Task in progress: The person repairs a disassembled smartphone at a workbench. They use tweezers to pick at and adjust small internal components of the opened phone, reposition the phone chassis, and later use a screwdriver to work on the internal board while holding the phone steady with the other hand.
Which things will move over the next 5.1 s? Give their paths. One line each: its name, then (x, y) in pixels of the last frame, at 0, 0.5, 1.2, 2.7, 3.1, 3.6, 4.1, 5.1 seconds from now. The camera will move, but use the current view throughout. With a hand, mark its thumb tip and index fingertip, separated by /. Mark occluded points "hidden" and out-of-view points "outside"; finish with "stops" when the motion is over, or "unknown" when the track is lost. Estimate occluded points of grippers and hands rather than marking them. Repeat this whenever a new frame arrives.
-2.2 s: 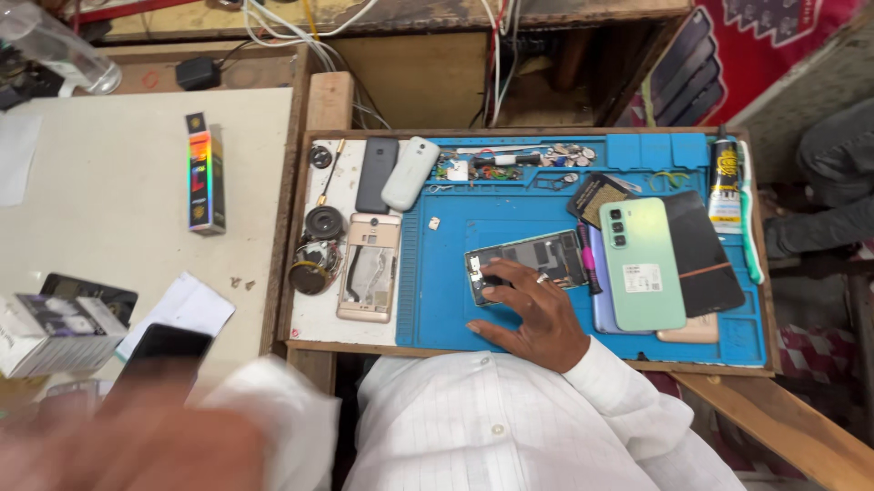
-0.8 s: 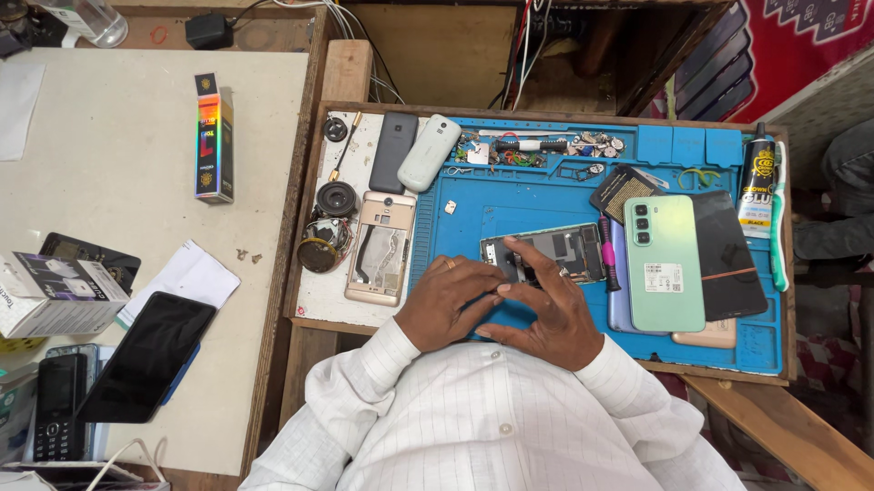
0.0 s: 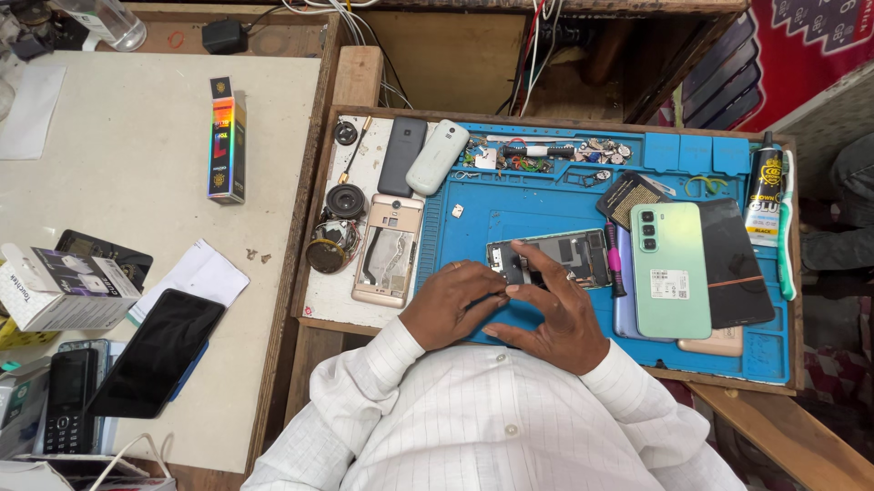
copper precision screwdriver: hidden hidden hidden hidden (511, 282) (515, 276) (519, 276) (569, 258)
left hand: (505, 305)/(508, 288) (503, 304)/(504, 290) (501, 308)/(505, 288) (500, 304)/(502, 290) (480, 310)/(489, 269) (484, 307)/(488, 276) (491, 308)/(493, 289) (486, 264)/(480, 259)
right hand: (487, 336)/(509, 287) (487, 335)/(510, 291) (485, 339)/(507, 290) (487, 332)/(507, 294) (507, 298)/(526, 276) (513, 289)/(536, 260) (517, 288)/(540, 259) (550, 272)/(595, 247)

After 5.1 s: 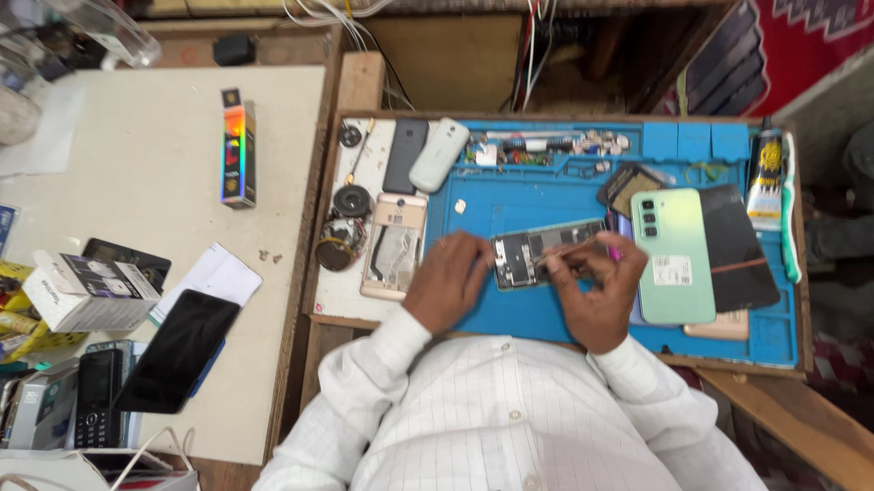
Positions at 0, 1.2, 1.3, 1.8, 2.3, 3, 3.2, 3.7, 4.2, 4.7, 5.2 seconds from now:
opened smartphone chassis: (552, 254) (546, 255) (545, 256) (517, 260) (519, 247) (516, 251) (524, 246) (537, 280) (556, 274) stops
copper precision screwdriver: (571, 250) (633, 237) (634, 238) (631, 236) (632, 235) (631, 235) (628, 237) (567, 251) (519, 250) (512, 251) (499, 259)
left hand: (490, 259)/(484, 254) (513, 302)/(495, 241) (510, 295)/(491, 243) (461, 239)/(458, 192) (456, 230)/(455, 181) (460, 228)/(458, 183) (471, 235)/(463, 193) (502, 318)/(486, 236) (514, 316)/(497, 245) (513, 316)/(498, 245) (497, 270)/(505, 240)
right hand: (553, 264)/(597, 237) (620, 240)/(682, 228) (622, 240)/(682, 229) (621, 239)/(680, 225) (618, 239)/(678, 225) (618, 237)/(678, 225) (615, 239)/(676, 227) (557, 259)/(599, 239) (515, 261)/(535, 236) (508, 262)/(525, 238) (486, 289)/(508, 247)

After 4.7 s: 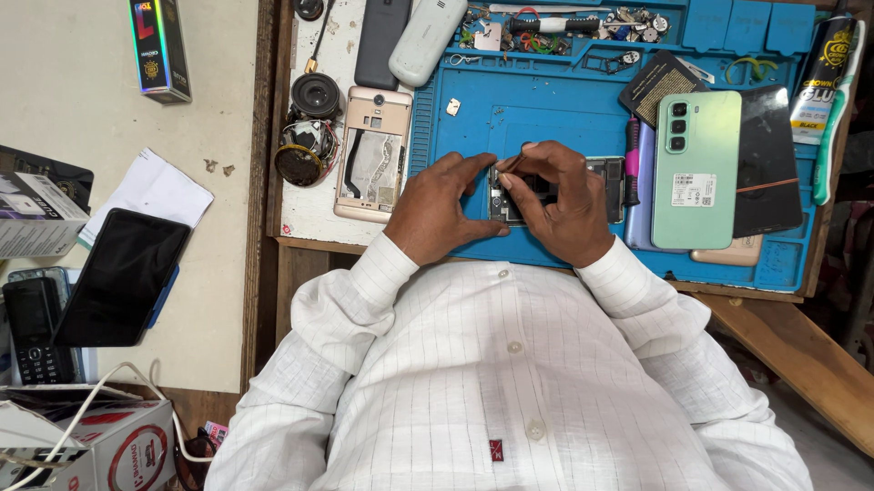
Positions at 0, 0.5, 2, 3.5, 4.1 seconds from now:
left hand: (506, 237)/(493, 155) (493, 186)/(504, 151) (501, 191)/(497, 169) stops
right hand: (505, 177)/(529, 148) (479, 207)/(508, 159) (478, 234)/(506, 168) stops

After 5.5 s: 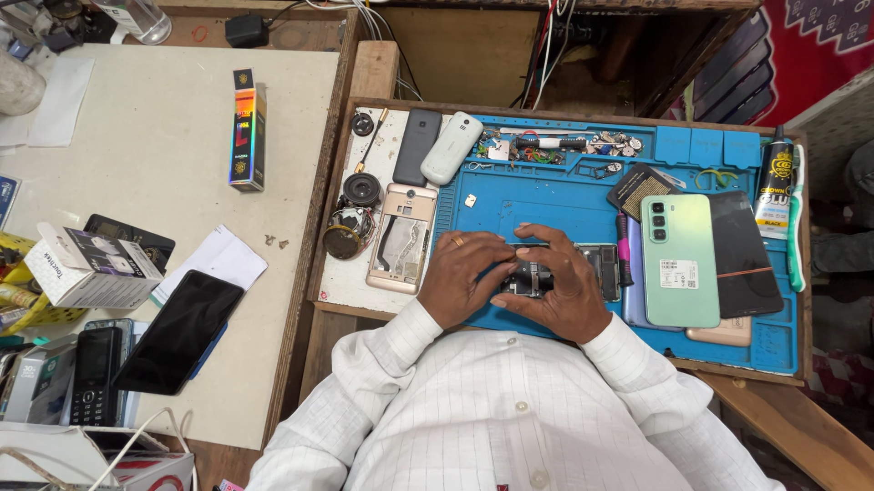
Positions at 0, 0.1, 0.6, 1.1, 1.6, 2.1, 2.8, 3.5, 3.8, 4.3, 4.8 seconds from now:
left hand: (512, 269)/(511, 253) (515, 269)/(503, 258) (517, 269)/(507, 257) (513, 270)/(512, 253) (515, 270)/(516, 254) (512, 271)/(516, 250) (513, 270)/(508, 259) (514, 275)/(511, 255) (511, 271)/(502, 261) (512, 271)/(501, 260) (510, 285)/(488, 271)
right hand: (496, 309)/(521, 250) (497, 309)/(521, 252) (495, 310)/(520, 253) (497, 306)/(524, 248) (496, 308)/(521, 251) (496, 309)/(522, 252) (495, 311)/(518, 256) (494, 306)/(519, 254) (497, 290)/(517, 257) (504, 280)/(521, 255) (516, 268)/(530, 247)

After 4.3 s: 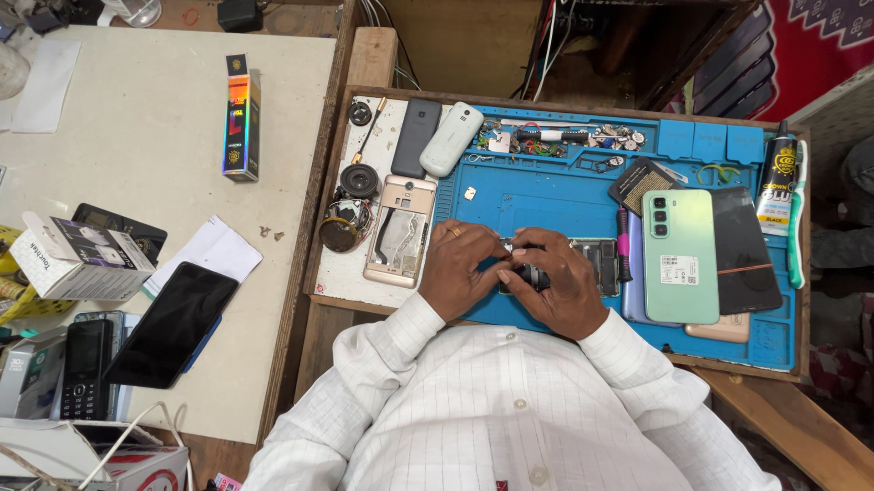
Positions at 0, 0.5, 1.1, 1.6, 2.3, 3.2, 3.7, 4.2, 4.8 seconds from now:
copper precision screwdriver: hidden (513, 253) (535, 240) (529, 241) (530, 240) (542, 235) (599, 220) (567, 243) (548, 249)
left hand: (512, 265)/(501, 254) (510, 279)/(487, 265) (502, 295)/(497, 227) (494, 276)/(494, 249) (494, 276)/(495, 254) (502, 268)/(498, 258) (511, 226)/(495, 225) (511, 307)/(507, 237) (513, 313)/(508, 232)
right hand: (503, 274)/(521, 249) (516, 262)/(531, 242) (530, 249)/(558, 227) (524, 250)/(550, 229) (525, 250)/(551, 230) (537, 246)/(572, 224) (589, 224)/(642, 217) (558, 250)/(591, 229) (544, 256)/(569, 236)

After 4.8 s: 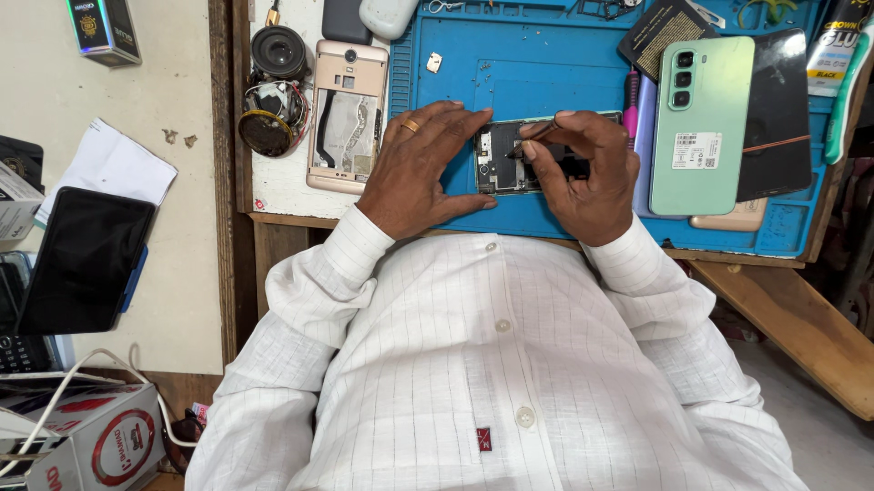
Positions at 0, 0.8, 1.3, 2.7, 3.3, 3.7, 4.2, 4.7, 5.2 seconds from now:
copper precision screwdriver: (537, 134) (519, 139) (516, 138) (525, 138) (526, 126) stops
left hand: (495, 212)/(486, 113) (514, 157)/(521, 125) (527, 150)/(517, 135) (526, 154)/(516, 138) (529, 155)/(504, 140) (511, 141)/(513, 133) (521, 153)/(516, 140) stops
right hand: (531, 142)/(564, 115) (491, 172)/(533, 116) (487, 198)/(530, 120) (496, 218)/(530, 122) (553, 186)/(539, 111) (573, 167)/(544, 108) (556, 157)/(537, 111) (548, 162)/(530, 119) (541, 159)/(530, 116)

